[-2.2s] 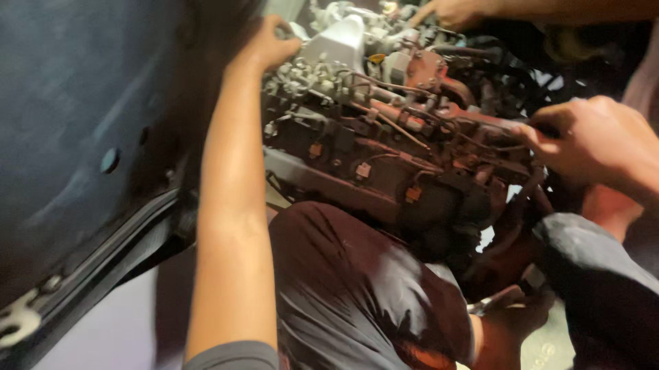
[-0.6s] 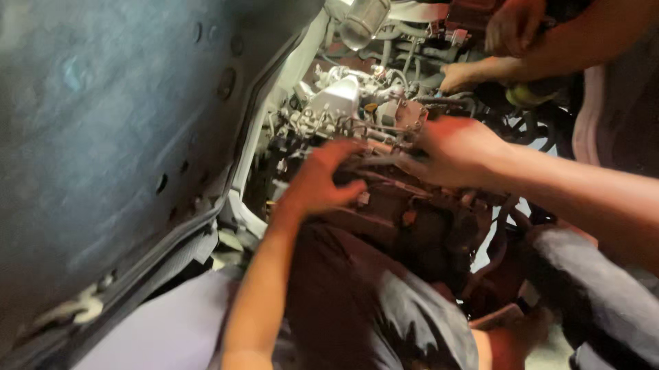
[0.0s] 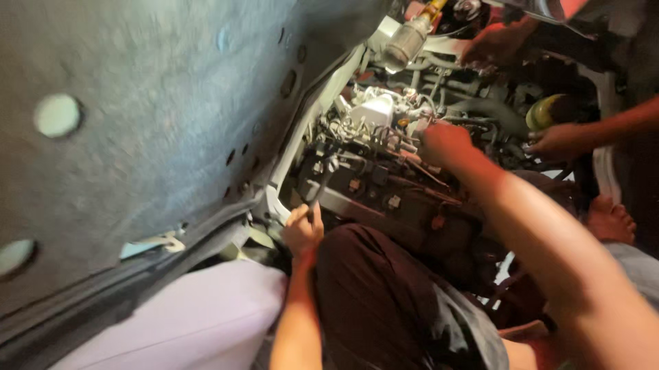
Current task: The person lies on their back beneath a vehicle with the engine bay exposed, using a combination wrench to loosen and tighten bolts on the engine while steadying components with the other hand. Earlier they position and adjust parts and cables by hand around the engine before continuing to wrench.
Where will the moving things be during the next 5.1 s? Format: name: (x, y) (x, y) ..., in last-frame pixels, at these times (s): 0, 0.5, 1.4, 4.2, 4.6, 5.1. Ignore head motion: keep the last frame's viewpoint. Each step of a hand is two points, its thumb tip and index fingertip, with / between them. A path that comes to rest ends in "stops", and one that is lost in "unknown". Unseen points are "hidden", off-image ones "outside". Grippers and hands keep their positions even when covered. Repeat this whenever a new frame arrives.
silver combination wrench: (320, 189) (330, 189) stops
right hand: (424, 155)/(433, 150) (397, 148)/(407, 143) (389, 127)/(394, 122) (352, 124)/(361, 124) stops

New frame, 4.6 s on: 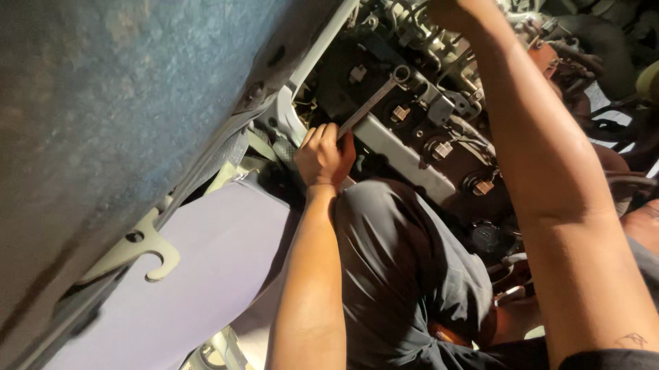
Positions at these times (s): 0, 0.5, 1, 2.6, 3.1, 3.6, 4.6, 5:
right hand: (414, 14)/(423, 14) (420, 12)/(427, 12) (431, 16)/(437, 16) unknown

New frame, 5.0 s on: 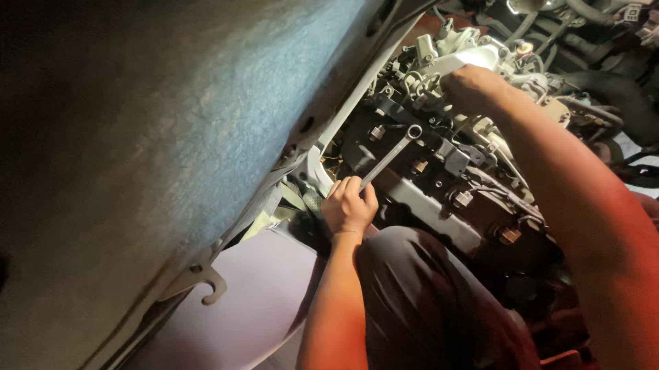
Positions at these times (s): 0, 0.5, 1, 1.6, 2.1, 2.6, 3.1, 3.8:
right hand: (449, 99)/(448, 95) (451, 99)/(458, 99) (456, 98)/(465, 93) (452, 96)/(458, 89) (449, 94)/(443, 89) (455, 95)/(461, 97) (457, 100)/(456, 90) (459, 89)/(445, 81)

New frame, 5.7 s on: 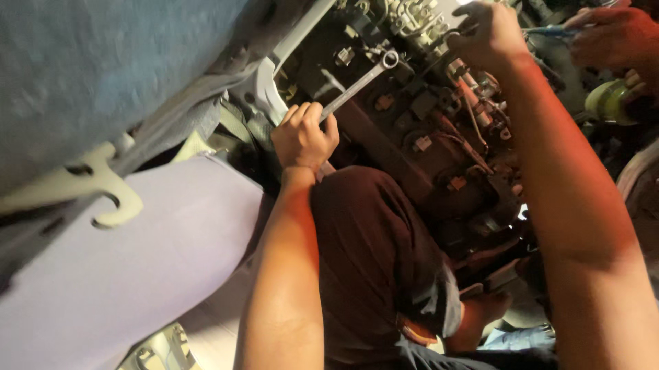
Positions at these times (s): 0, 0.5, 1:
right hand: (444, 34)/(452, 9) (423, 44)/(449, 34) (431, 40)/(445, 30)

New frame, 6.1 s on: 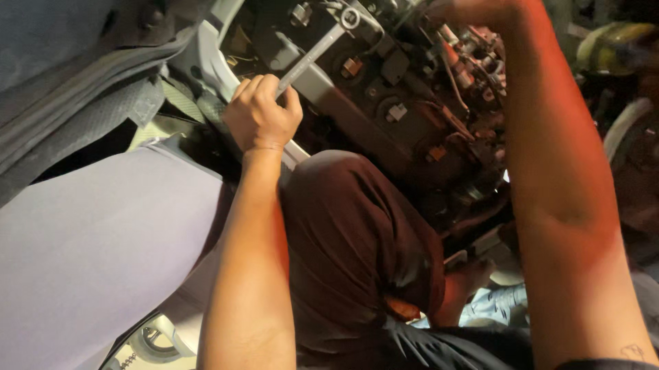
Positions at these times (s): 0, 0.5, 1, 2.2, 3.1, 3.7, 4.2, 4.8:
right hand: (420, 21)/(432, 10) (404, 4)/(420, 5) outside (393, 9)/(402, 2) (394, 5)/outside outside outside (455, 56)/(444, 46)

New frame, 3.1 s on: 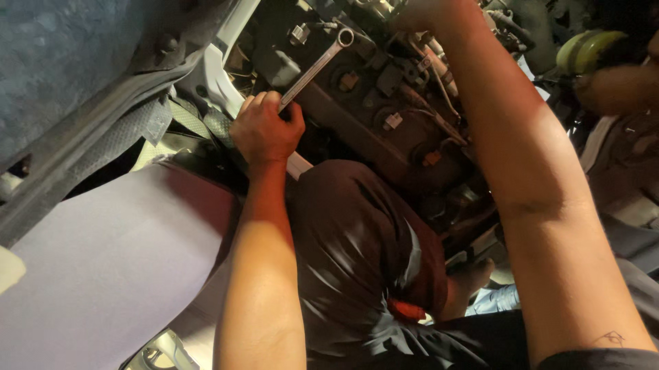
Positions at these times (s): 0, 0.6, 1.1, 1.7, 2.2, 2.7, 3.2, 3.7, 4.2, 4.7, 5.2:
silver combination wrench: (308, 75) (309, 75) (311, 74) (305, 72) (306, 68) (300, 67) (298, 61) (313, 86) (307, 77) stops
left hand: (291, 99)/(279, 109) (287, 99)/(280, 110) (287, 99)/(281, 110) (285, 95)/(277, 106) (285, 92)/(278, 102) (282, 88)/(273, 97) (280, 86)/(268, 97) (287, 101)/(277, 109) (283, 96)/(272, 107) stops
right hand: (385, 22)/(396, 16) (394, 15)/(396, 11) (464, 6)/outside (444, 67)/(433, 58) (481, 112)/(448, 92) (390, 126)/(381, 126) (374, 124)/(367, 126) (370, 122)/(356, 120) (362, 124)/(353, 126) stops

